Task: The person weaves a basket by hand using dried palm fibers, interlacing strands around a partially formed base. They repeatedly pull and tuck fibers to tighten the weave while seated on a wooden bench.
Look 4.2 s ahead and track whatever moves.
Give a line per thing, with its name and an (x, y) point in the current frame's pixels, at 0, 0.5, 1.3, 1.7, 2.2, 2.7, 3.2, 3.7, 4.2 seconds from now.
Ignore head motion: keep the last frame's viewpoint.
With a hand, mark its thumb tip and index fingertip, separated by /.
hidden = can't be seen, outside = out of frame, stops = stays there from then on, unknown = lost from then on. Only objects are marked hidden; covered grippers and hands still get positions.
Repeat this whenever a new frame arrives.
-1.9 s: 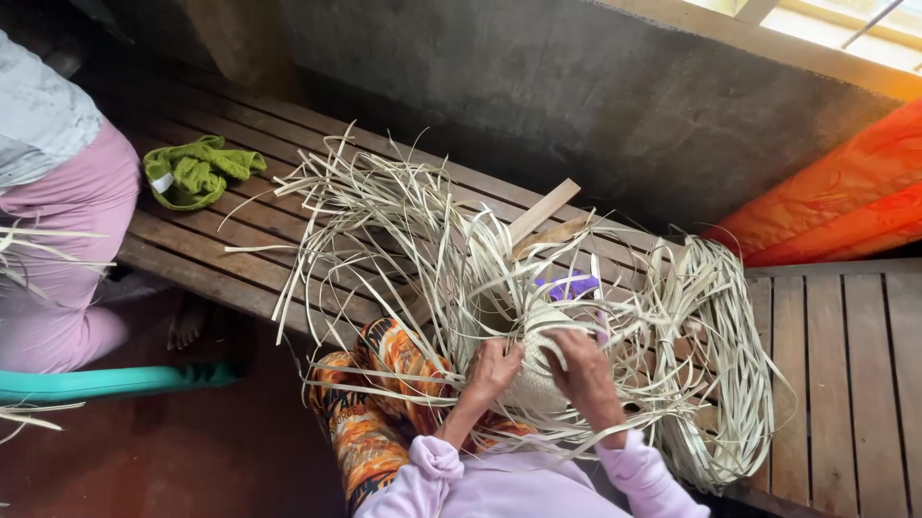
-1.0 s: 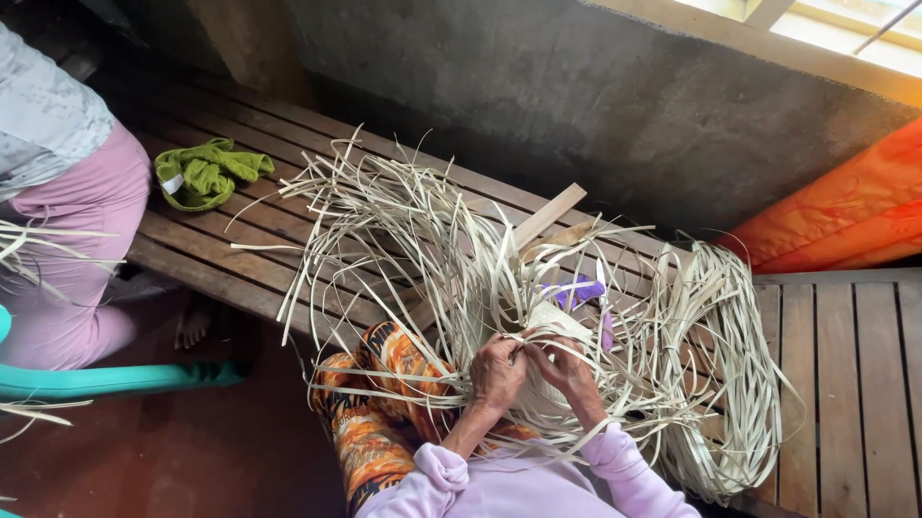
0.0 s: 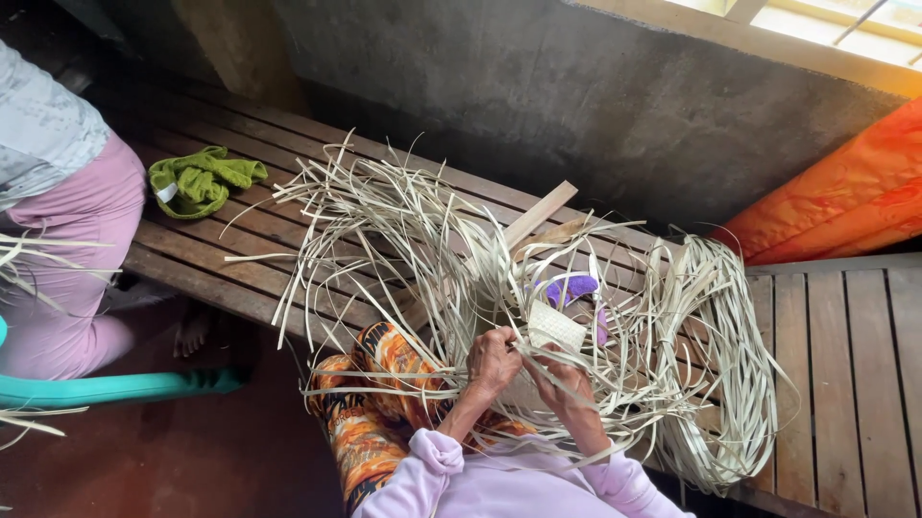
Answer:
left hand: (525, 342)/(519, 350) (520, 337)/(516, 348) (520, 339)/(518, 350) (520, 345)/(515, 345) (546, 380)/(540, 393) (506, 340)/(494, 345) (498, 347)/(497, 352) (498, 356)/(500, 354) (503, 358)/(504, 358)
right hand: (528, 368)/(528, 354) (487, 421)/(499, 426) outside/(494, 509) outside/(441, 498) (532, 367)/(526, 344) (520, 373)/(518, 346) (533, 352)/(527, 334) (502, 352)/(502, 339) (510, 370)/(508, 370)

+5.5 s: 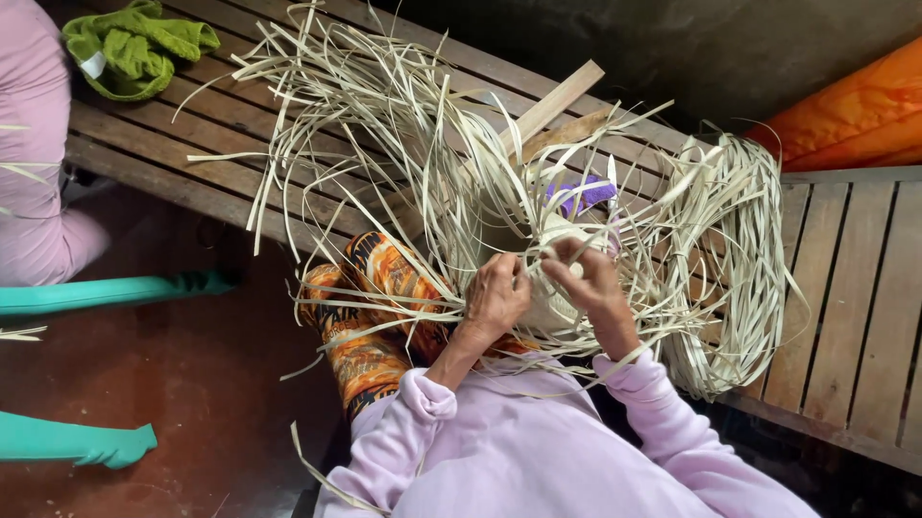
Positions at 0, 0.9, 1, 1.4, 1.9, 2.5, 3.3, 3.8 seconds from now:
right hand: (535, 265)/(540, 258) (546, 285)/(549, 290) (543, 286)/(549, 288) (539, 278)/(542, 279) (545, 271)/(548, 255) (537, 279)/(542, 276) (551, 258)/(555, 250) (542, 264)/(551, 265)

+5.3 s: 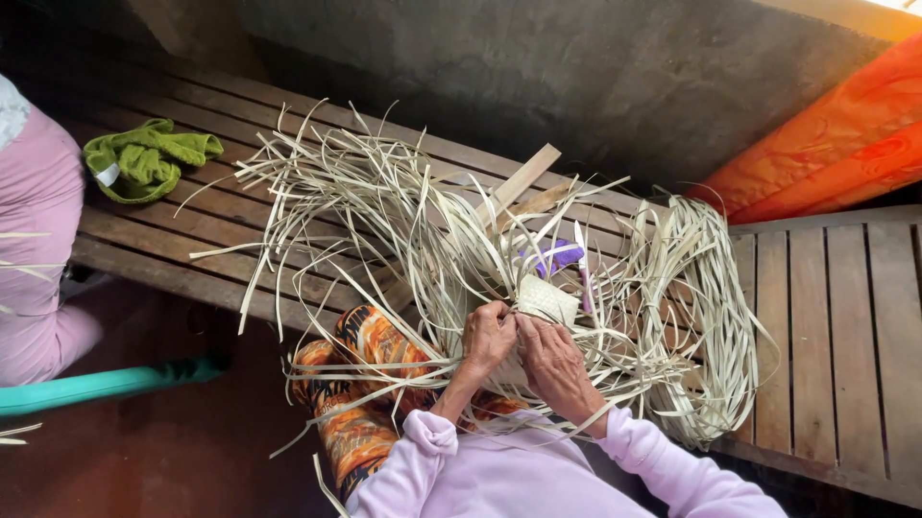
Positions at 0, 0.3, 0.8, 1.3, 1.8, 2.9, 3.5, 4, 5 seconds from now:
left hand: (513, 314)/(514, 322) (510, 310)/(513, 313) (493, 271)/(497, 277) (452, 217)/(446, 218) (507, 317)/(493, 328) (514, 316)/(513, 319) (516, 310)/(513, 319) (510, 310)/(504, 324) (346, 329)/(285, 342)
right hand: (524, 355)/(517, 312) (538, 360)/(523, 317) (546, 360)/(525, 317) (543, 364)/(522, 324) (534, 351)/(522, 315) (523, 322)/(516, 303) (522, 341)/(530, 338) (521, 444)/(517, 451) (525, 306)/(527, 298)

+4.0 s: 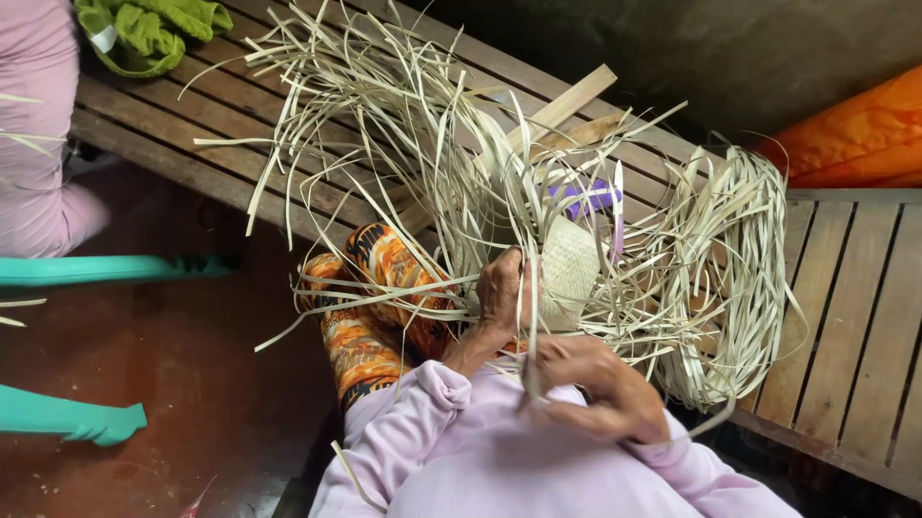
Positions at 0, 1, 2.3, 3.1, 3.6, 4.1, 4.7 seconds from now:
left hand: (535, 257)/(525, 271) (357, 254)/(292, 260) (539, 274)/(532, 274) (507, 275)/(510, 275) (519, 264)/(515, 261) (521, 270)/(520, 272) (534, 282)/(530, 284)
right hand: (538, 411)/(531, 415) (553, 257)/(556, 248) (534, 291)/(526, 295) (514, 273)/(513, 266) (525, 281)/(525, 284) (533, 286)/(533, 290) (548, 255)/(548, 260)

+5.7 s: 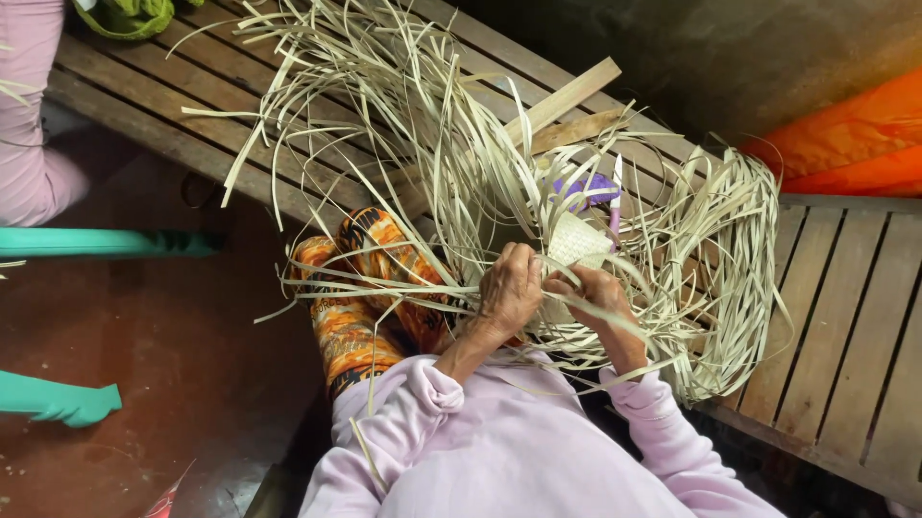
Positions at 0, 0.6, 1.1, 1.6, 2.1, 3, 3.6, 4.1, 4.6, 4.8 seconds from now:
partly woven palm fiber basket: (555, 263) (556, 266) (555, 266) (557, 266) (557, 263) (554, 266) (559, 269) (555, 269) (564, 290) (560, 279)
left hand: (536, 263)/(532, 266) (545, 274)/(542, 273) (535, 266)/(538, 268) (541, 261)/(539, 261) (544, 263)/(540, 267) (539, 259)/(541, 268) (541, 251)/(535, 262) (542, 258)/(540, 263) (500, 165)/(490, 168) (551, 267)/(520, 272)
right hand: (547, 285)/(555, 288) (561, 268)/(559, 270) (539, 257)/(546, 248) (552, 285)/(562, 293) (556, 268)/(558, 271) (546, 265)/(568, 277) (572, 388)/(565, 352) (562, 310)/(554, 271) (571, 325)/(554, 288) (557, 317)/(548, 281)

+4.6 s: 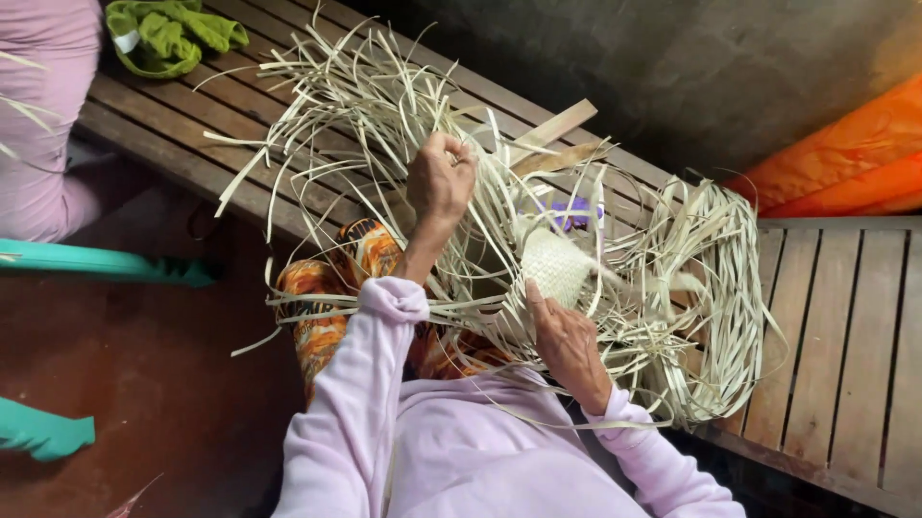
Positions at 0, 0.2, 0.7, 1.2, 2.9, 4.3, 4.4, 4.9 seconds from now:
partly woven palm fiber basket: (540, 281) (537, 273) (533, 271) (532, 274) (529, 266) (539, 252) (537, 250) (531, 245)
left hand: (474, 158)/(466, 163) (526, 254)/(498, 264) (520, 258)/(516, 262) (518, 258)/(521, 254) (518, 246)/(517, 260) (504, 249)/(500, 267) (491, 251)/(495, 267) (458, 245)/(466, 257)
right hand: (551, 321)/(533, 284) (536, 311)/(526, 276) (533, 289)/(527, 267) (527, 255)/(522, 253) (464, 453)/(416, 454) (541, 291)/(489, 314) (551, 300)/(494, 324) (500, 342)/(478, 303)

